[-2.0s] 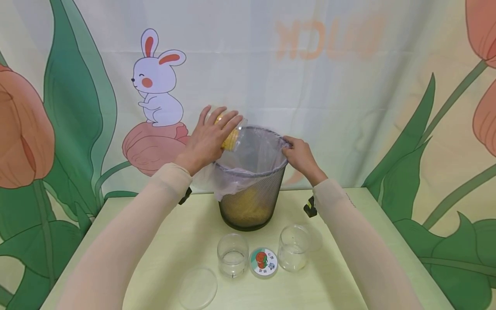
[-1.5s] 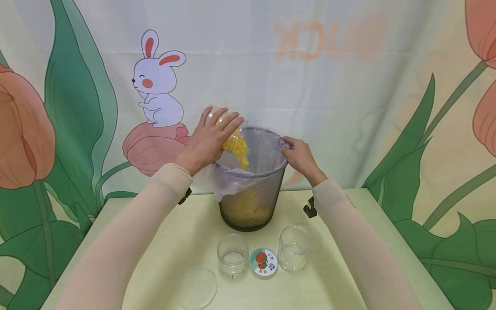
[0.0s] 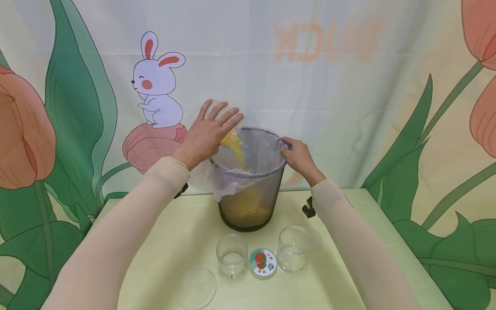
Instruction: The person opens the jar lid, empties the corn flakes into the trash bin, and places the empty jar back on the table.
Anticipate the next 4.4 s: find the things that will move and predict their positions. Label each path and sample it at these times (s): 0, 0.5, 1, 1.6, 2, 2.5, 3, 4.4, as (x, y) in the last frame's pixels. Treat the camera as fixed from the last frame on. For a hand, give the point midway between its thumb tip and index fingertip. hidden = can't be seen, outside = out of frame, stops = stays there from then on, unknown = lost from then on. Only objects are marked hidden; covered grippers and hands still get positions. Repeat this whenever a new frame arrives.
left hand: (227, 129) (228, 129) (229, 128) (230, 129) (229, 129) (231, 129) (232, 131) (236, 141)

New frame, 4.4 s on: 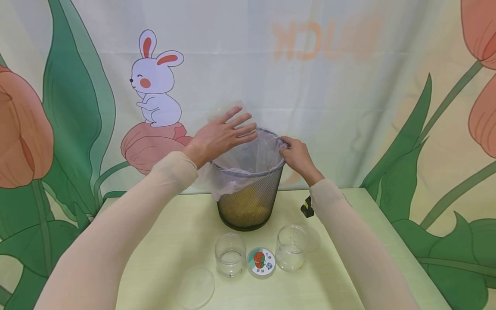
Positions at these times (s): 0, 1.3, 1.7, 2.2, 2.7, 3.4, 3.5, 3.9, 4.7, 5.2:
clear plastic jar: (229, 127) (231, 128) (229, 115) (227, 121) (223, 112) (216, 111) (214, 113) (208, 122) (193, 158) (192, 188)
left hand: (235, 140) (235, 140) (234, 128) (234, 134) (230, 121) (220, 117) (218, 119) (208, 127) (195, 158) (191, 186)

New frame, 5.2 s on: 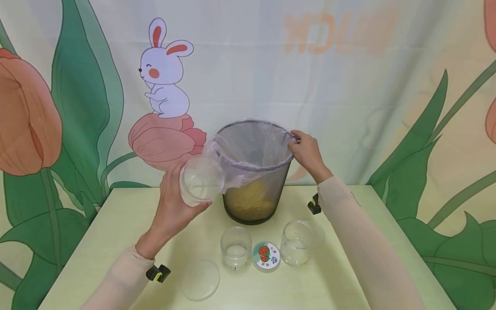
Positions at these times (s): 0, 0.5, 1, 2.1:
clear plastic jar: (200, 182) (197, 208) (197, 220) (197, 232)
left hand: (199, 179) (196, 202) (197, 212) (196, 220)

